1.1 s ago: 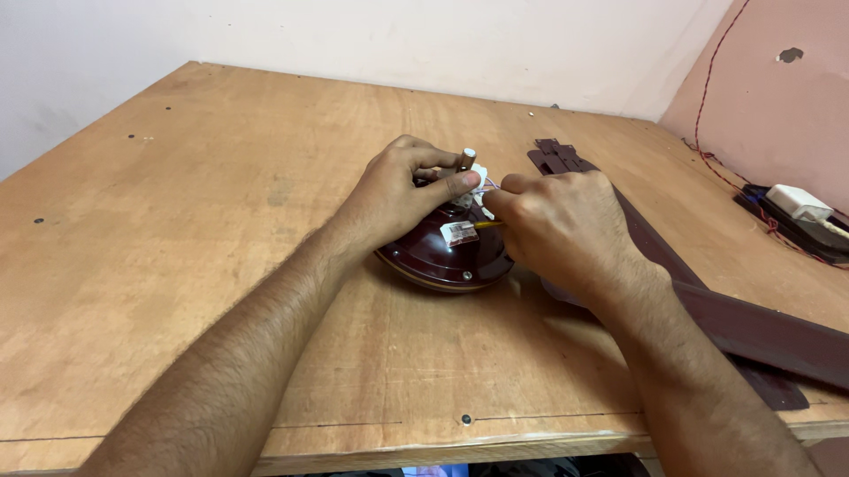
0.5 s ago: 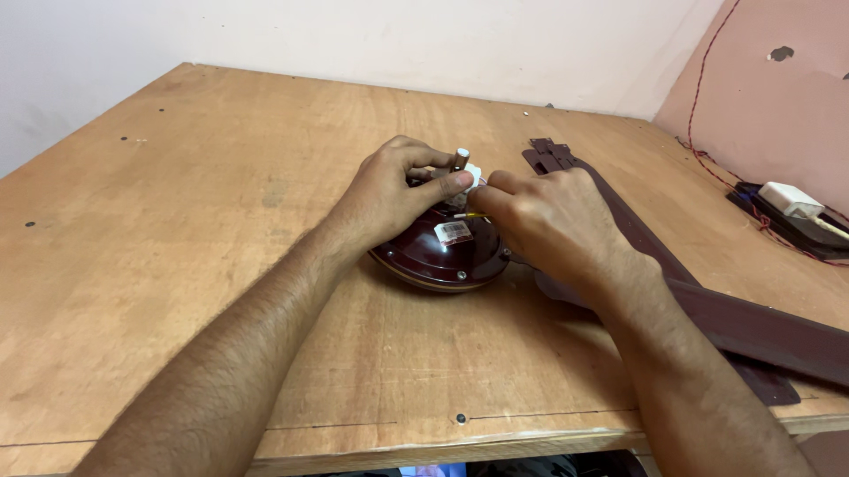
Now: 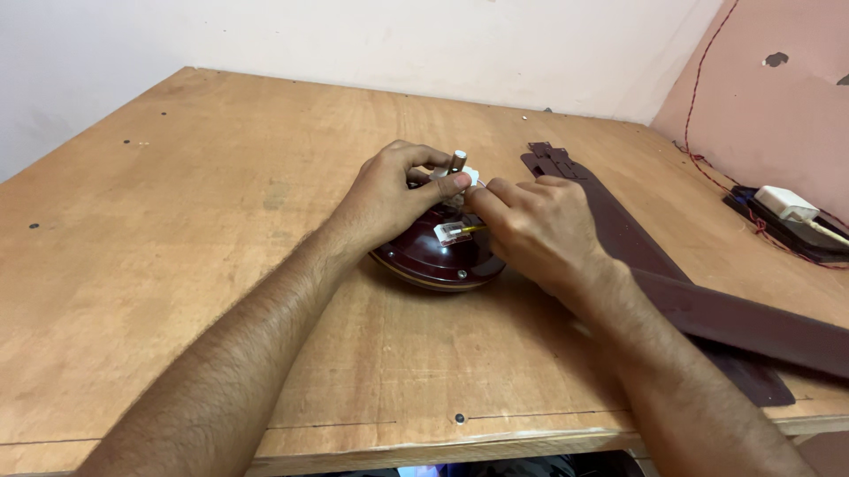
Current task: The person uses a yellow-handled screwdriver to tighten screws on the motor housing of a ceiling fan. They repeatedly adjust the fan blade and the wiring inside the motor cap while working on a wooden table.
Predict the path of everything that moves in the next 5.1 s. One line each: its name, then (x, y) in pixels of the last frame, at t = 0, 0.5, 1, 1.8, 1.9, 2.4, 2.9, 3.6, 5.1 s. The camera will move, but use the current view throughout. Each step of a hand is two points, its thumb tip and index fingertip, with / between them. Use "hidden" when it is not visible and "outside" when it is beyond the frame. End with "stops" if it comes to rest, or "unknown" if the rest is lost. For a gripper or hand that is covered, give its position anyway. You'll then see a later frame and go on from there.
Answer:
yellow-handled screwdriver: (478, 227) (492, 217) (488, 218) (561, 163) (556, 160) (529, 202) (521, 217) (522, 219) (512, 212)
left hand: (468, 180)/(449, 166) (471, 183)/(450, 169) (471, 183)/(446, 164) (477, 190)/(436, 163) (476, 187)/(432, 158) (467, 180)/(430, 160) (467, 183)/(434, 155) (469, 182)/(439, 156) (470, 184)/(439, 163)
right hand: (494, 207)/(480, 200) (500, 213)/(482, 202) (482, 219)/(488, 200) (533, 182)/(519, 173) (537, 201)/(520, 162) (514, 209)/(503, 163) (519, 218)/(512, 209) (518, 216)/(509, 209) (518, 196)/(524, 214)

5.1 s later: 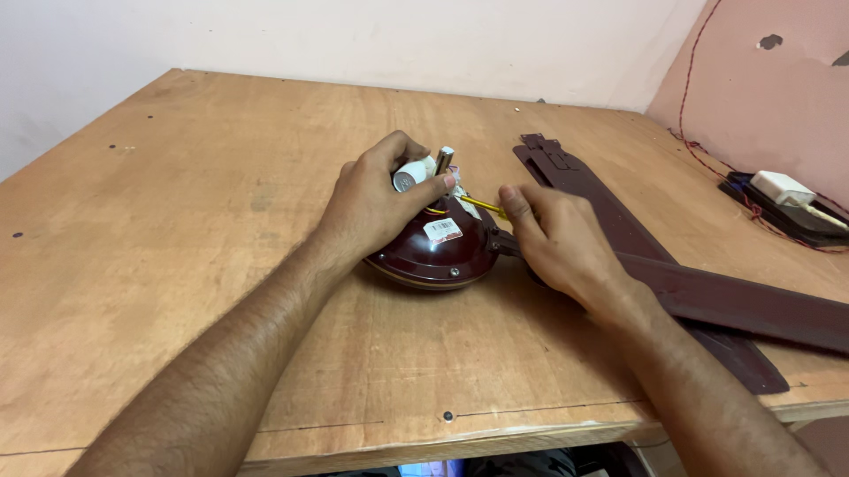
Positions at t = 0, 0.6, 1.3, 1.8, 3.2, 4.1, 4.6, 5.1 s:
right hand: (503, 194)/(512, 212) (498, 221)/(523, 210) (496, 207)/(510, 216) (482, 224)/(508, 212) (486, 214)/(508, 211) (487, 224)/(506, 217) (489, 213)/(507, 217) (489, 213)/(504, 226)

